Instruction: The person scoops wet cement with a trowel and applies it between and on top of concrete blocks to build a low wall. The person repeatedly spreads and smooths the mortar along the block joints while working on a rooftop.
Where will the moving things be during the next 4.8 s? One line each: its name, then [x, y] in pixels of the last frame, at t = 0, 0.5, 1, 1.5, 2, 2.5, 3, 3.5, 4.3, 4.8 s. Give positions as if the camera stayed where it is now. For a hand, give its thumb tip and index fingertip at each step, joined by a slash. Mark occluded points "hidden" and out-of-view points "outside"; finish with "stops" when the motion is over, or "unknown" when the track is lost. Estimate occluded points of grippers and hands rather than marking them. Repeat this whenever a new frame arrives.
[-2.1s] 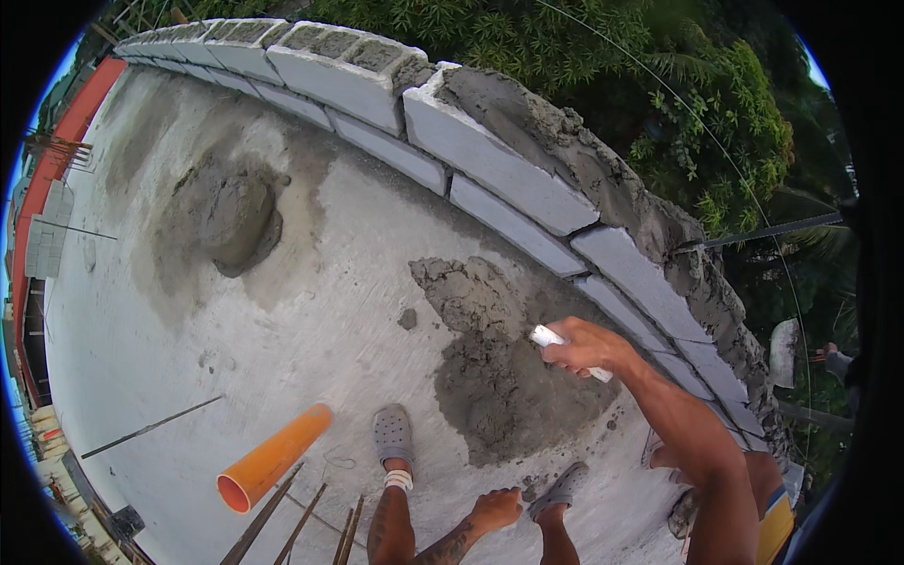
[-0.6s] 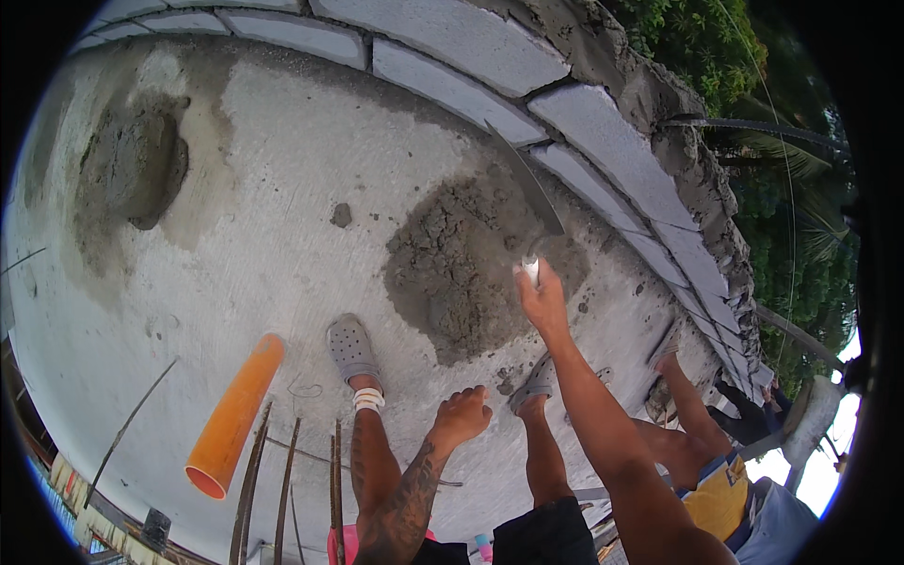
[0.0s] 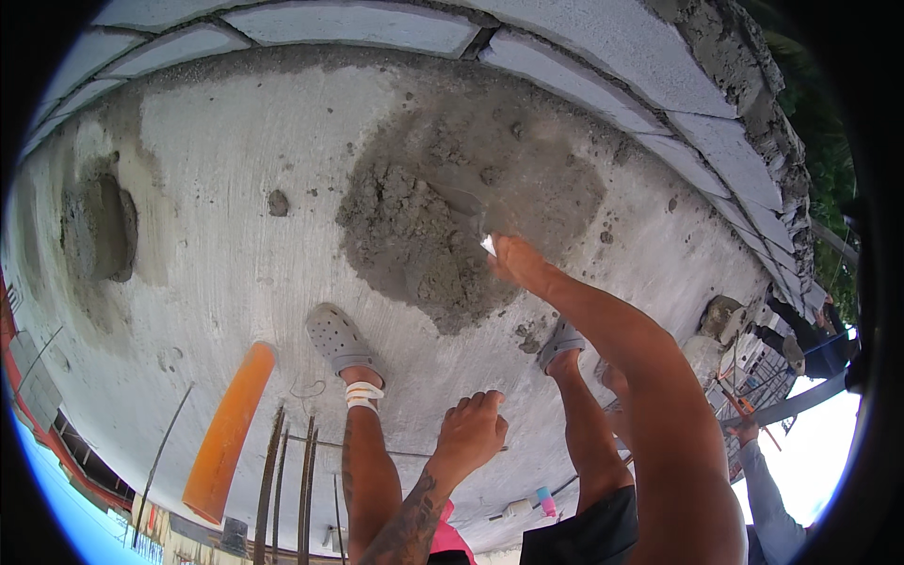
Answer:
steel trowel with white handle: [470, 218] [465, 231] [443, 219] [476, 239] [452, 223] [428, 250] hidden hidden [415, 213] [477, 347]
left hand: [497, 420]/[498, 401] [497, 416]/[499, 396] [504, 424]/[509, 402] [493, 415]/[495, 394] [492, 418]/[494, 398] [463, 409]/[459, 389] [329, 486]/[330, 460] [275, 515]/[270, 492] [173, 483]/[173, 471] [92, 394]/[92, 361]
right hand: [493, 252]/[499, 240] [467, 275]/[482, 262] [461, 252]/[478, 251] [491, 298]/[502, 284] [475, 256]/[490, 252] [476, 304]/[494, 288] unknown

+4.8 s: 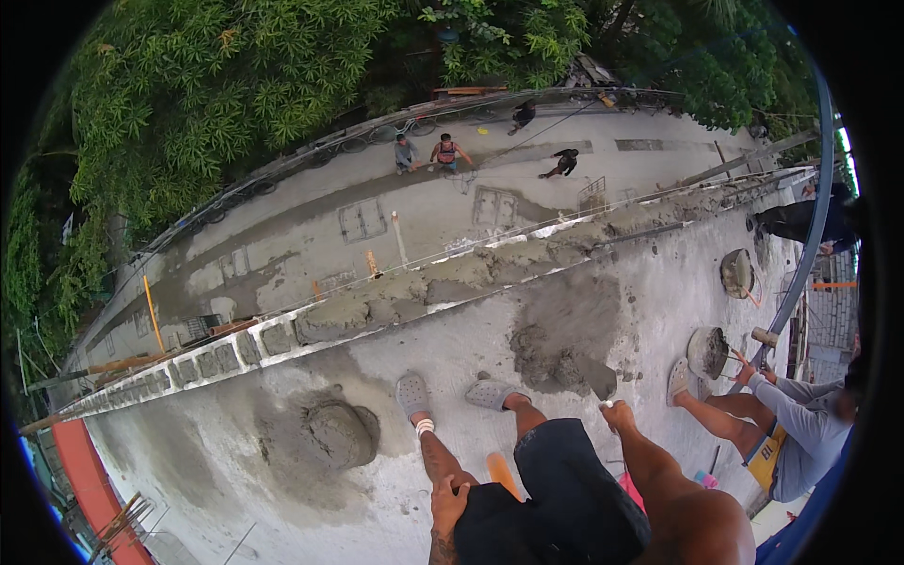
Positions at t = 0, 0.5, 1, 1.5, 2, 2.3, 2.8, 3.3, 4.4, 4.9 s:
steel trowel with white handle: [602, 381] [556, 443] [581, 431] [602, 400] [537, 375] [573, 378] [543, 398] [525, 352] [545, 369] [568, 398]
left hand: [465, 482]/[449, 474] [412, 489]/[403, 465] [429, 460]/[426, 435] [484, 448]/[480, 439] [472, 451]/[468, 444] [480, 439]/[478, 431] [487, 436]/[486, 428] [493, 438]/[494, 431] [479, 455]/[477, 449] [492, 480]/[483, 483]
right hand: [601, 406]/[609, 420] [543, 465]/[545, 475] [555, 444]/[553, 448] [584, 411]/[584, 415] [520, 390]/[522, 393] [553, 395]/[558, 396] [527, 413]/[526, 418] [518, 369]/[513, 377] [545, 393]/[544, 400] [581, 424]/[586, 429]

